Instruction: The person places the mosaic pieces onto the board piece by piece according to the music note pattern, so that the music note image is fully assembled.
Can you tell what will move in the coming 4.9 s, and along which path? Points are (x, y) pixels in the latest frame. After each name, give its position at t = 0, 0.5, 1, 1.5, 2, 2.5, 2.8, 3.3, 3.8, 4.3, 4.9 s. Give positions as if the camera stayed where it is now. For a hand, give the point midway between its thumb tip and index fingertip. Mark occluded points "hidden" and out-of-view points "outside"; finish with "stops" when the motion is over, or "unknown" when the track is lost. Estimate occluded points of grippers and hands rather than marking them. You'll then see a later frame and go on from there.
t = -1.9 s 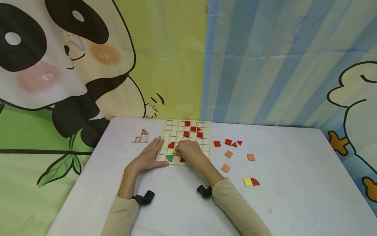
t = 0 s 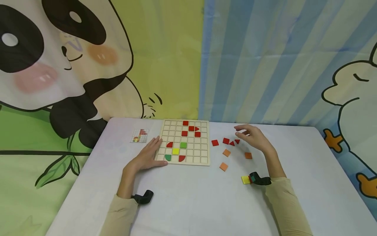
orange square tile: (227, 153) (227, 153) (227, 153) (227, 153) (225, 153) (226, 151) (220, 149) (188, 138) (184, 140) hidden hidden
right hand: (234, 132) (234, 138) (230, 140) (225, 149) (223, 155) (224, 155) (217, 152) (186, 141) (180, 143) stops

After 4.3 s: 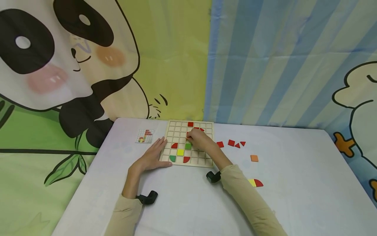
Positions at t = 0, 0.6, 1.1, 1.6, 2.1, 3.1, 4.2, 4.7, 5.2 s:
red square tile: (232, 143) (232, 143) (232, 143) (232, 143) (232, 143) (231, 143) (233, 153) (234, 154) (225, 147)
right hand: (186, 142) (186, 143) (194, 139) (239, 139) (250, 136) (228, 154) (232, 158) (233, 157) (222, 150)

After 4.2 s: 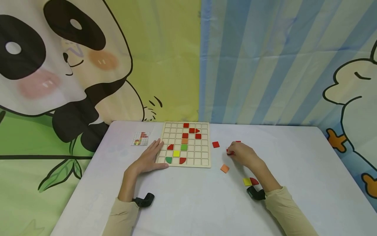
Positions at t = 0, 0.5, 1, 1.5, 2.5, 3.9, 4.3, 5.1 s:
red square tile: (229, 152) (229, 154) (220, 147) (187, 129) stops
right hand: (228, 158) (229, 156) (218, 150) (184, 133) (182, 131) (228, 142) (237, 140) (246, 167)

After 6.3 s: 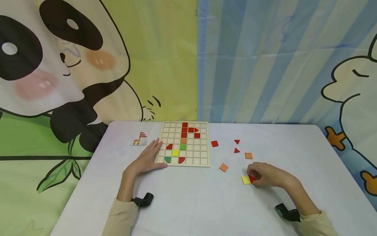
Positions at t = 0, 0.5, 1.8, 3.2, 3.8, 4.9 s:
red quarter-circle tile: (252, 178) (251, 178) (219, 154) (175, 146) stops
right hand: (249, 183) (248, 182) (215, 158) (171, 150) (180, 150) (219, 146)

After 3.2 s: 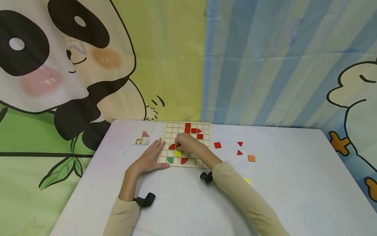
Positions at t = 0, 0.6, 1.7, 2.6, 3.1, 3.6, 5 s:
right hand: (174, 151) (183, 151) (224, 148) (233, 146) (224, 165) (223, 166) (225, 170)

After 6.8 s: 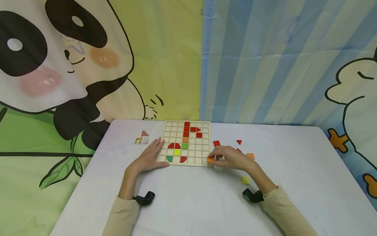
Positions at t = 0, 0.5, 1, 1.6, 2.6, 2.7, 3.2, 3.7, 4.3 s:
orange square tile: (210, 160) (205, 152) (182, 150) (171, 151) stops
right hand: (210, 163) (203, 155) (179, 153) (169, 154) (167, 155) (167, 155) (166, 154) (184, 141) (240, 145)

